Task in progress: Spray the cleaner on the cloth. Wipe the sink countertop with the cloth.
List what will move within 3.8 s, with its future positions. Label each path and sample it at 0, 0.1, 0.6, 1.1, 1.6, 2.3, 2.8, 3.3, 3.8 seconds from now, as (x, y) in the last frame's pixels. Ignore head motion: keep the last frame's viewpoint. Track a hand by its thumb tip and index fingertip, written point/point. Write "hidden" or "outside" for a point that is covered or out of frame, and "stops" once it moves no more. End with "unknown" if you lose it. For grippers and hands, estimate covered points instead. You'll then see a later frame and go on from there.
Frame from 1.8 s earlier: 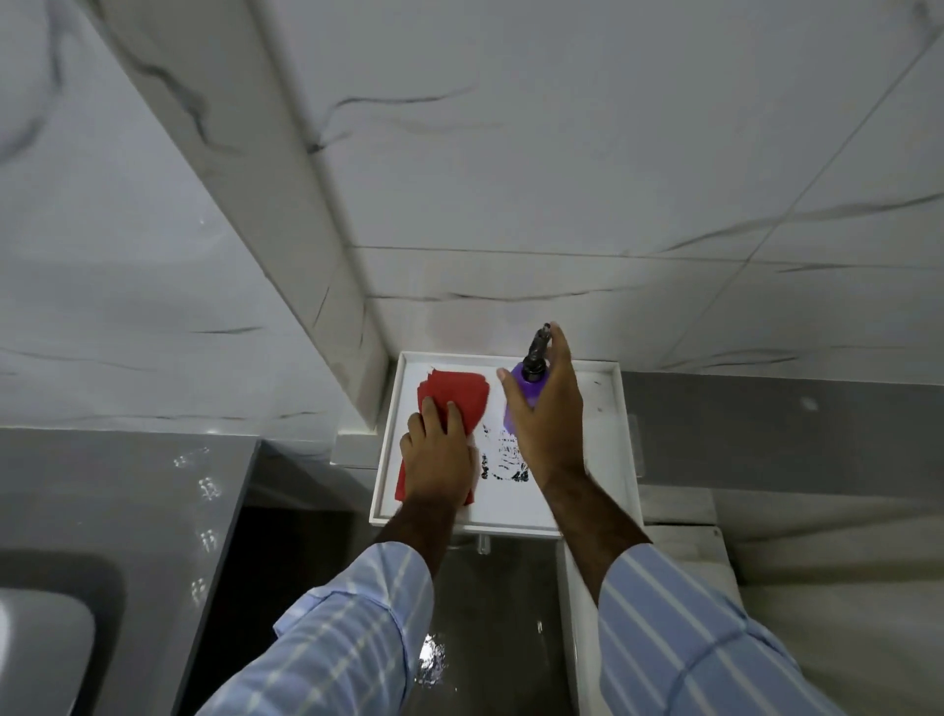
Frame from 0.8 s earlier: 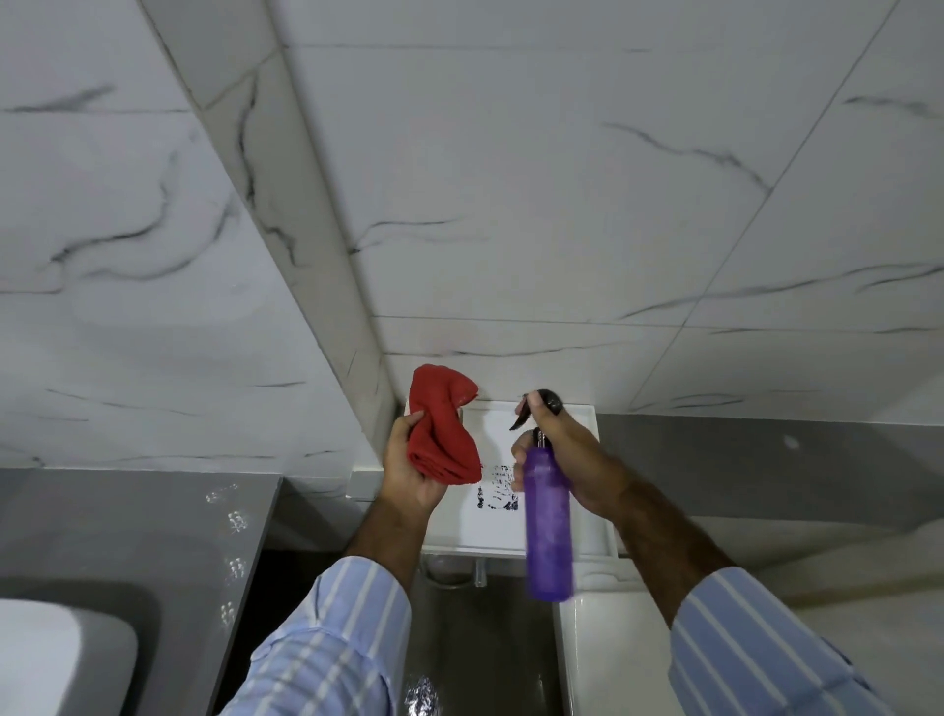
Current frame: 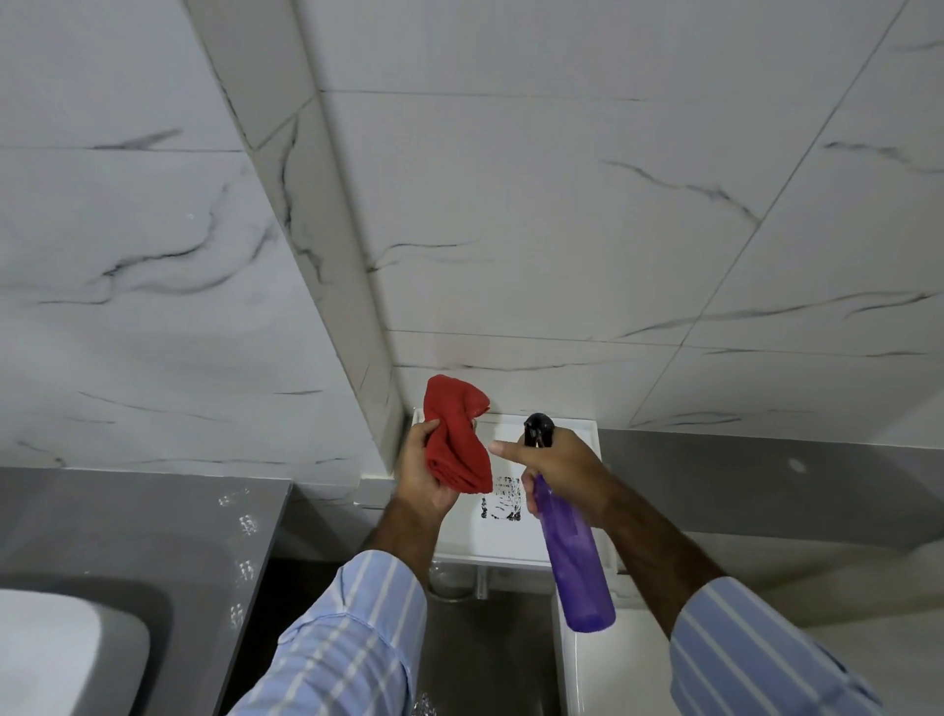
red cloth: (457, 435) (461, 433) (470, 427) (470, 428) (468, 424) (464, 425) (450, 453) (435, 497) (443, 514)
purple spray bottle: (568, 531) (572, 521) (571, 492) (569, 492) (562, 481) (562, 480) (539, 448) (512, 449) (514, 465)
left hand: (445, 423)/(467, 418) (447, 423)/(470, 419) (458, 420)/(483, 418) (451, 415)/(476, 413) (452, 407)/(475, 408) (448, 409)/(474, 404) (432, 437)/(459, 431) (421, 483)/(445, 481) (443, 490)/(466, 492)
right hand: (490, 445)/(517, 469) (482, 454)/(516, 469) (462, 448)/(501, 450) (448, 446)/(491, 452) (442, 438)/(479, 441) (440, 431)/(482, 440) (502, 386)/(505, 399) (483, 416)/(492, 401) (442, 508)/(436, 518)

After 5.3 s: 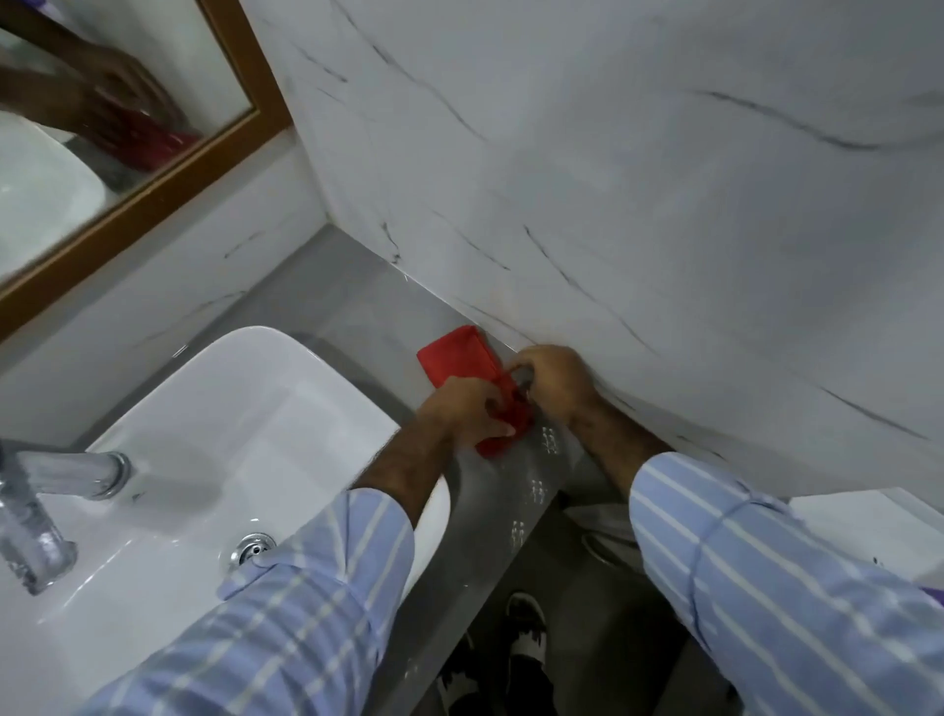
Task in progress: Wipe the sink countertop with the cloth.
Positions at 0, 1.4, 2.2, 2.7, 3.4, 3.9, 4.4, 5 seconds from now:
red cloth: (476, 384) (517, 446) (551, 441) (498, 491) (444, 596) (389, 695) outside outside
left hand: (505, 425)/(500, 413) (416, 409)/(362, 379) (421, 405)/(368, 377) (377, 524)/(323, 475) outside outside outside outside
right hand: (528, 388)/(511, 382) (478, 469)/(496, 419) (511, 443)/(539, 408) (478, 492)/(482, 435) (425, 586)/(465, 531) (367, 701)/(391, 632) outside outside

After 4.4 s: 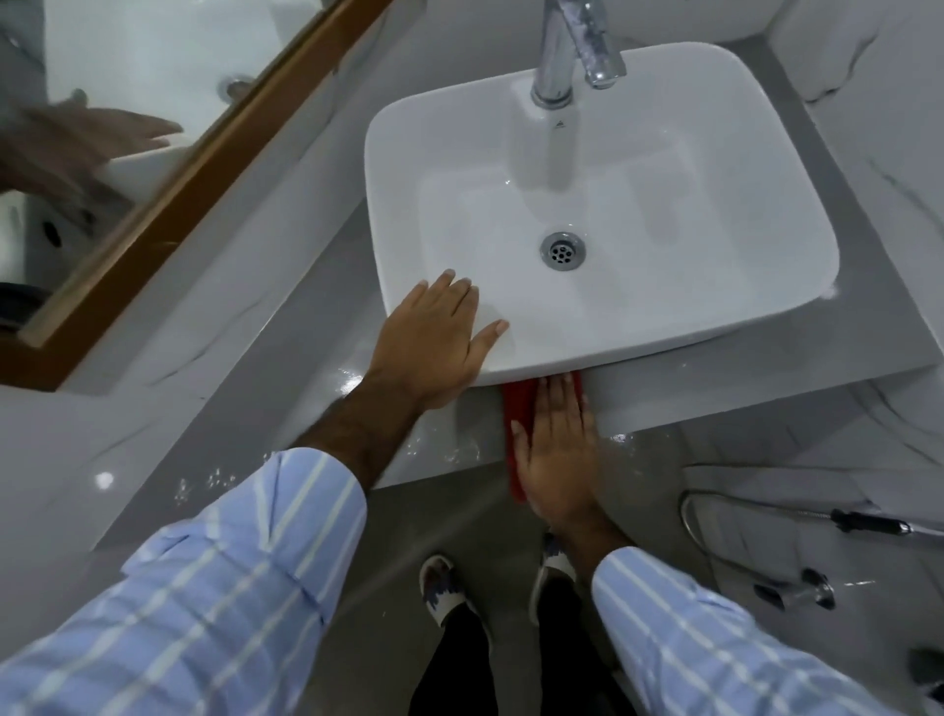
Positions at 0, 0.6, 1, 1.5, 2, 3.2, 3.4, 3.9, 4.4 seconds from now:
red cloth: (537, 425) (432, 432) (366, 448) (372, 435) (332, 433) (272, 445) (199, 503) (274, 442) (244, 485)
left hand: (495, 323)/(464, 294) (407, 348)/(384, 285) outside outside outside outside outside outside (185, 490)/(162, 490)
right hand: (519, 422)/(550, 382) (416, 446)/(438, 397) (345, 445)/(356, 387) (340, 421)/(367, 370) (299, 427)/(318, 370) (205, 482)/(204, 424) (142, 562)/(119, 512) (206, 454)/(218, 402) (273, 487)/(303, 441)

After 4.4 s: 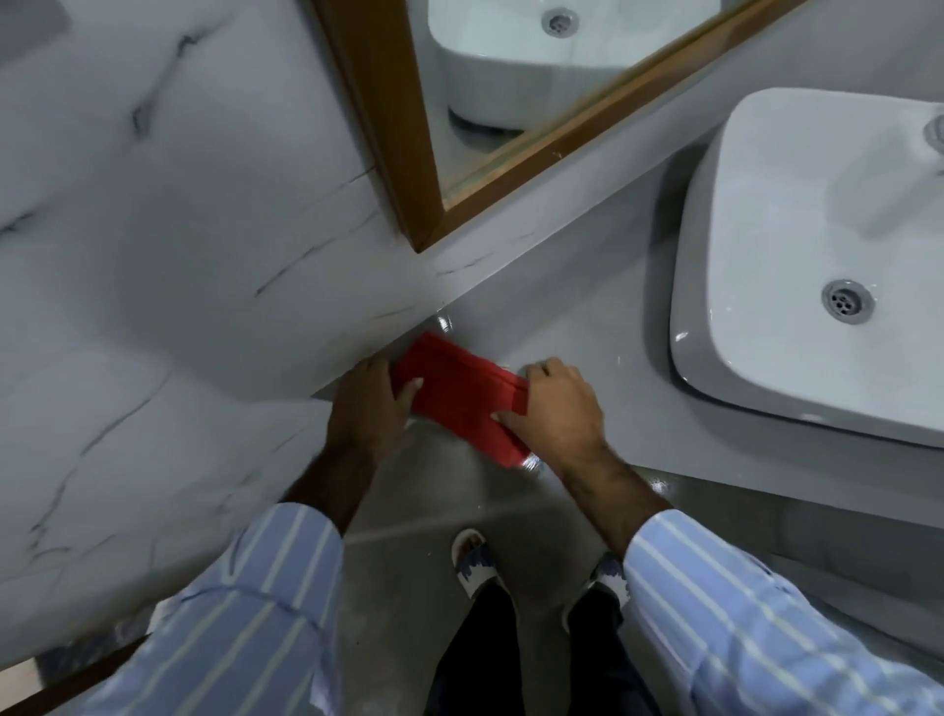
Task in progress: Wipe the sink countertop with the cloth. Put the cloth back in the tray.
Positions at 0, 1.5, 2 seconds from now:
red cloth: (466, 397) outside outside
left hand: (420, 379)/(391, 370) outside outside
right hand: (496, 411)/(526, 380) outside outside

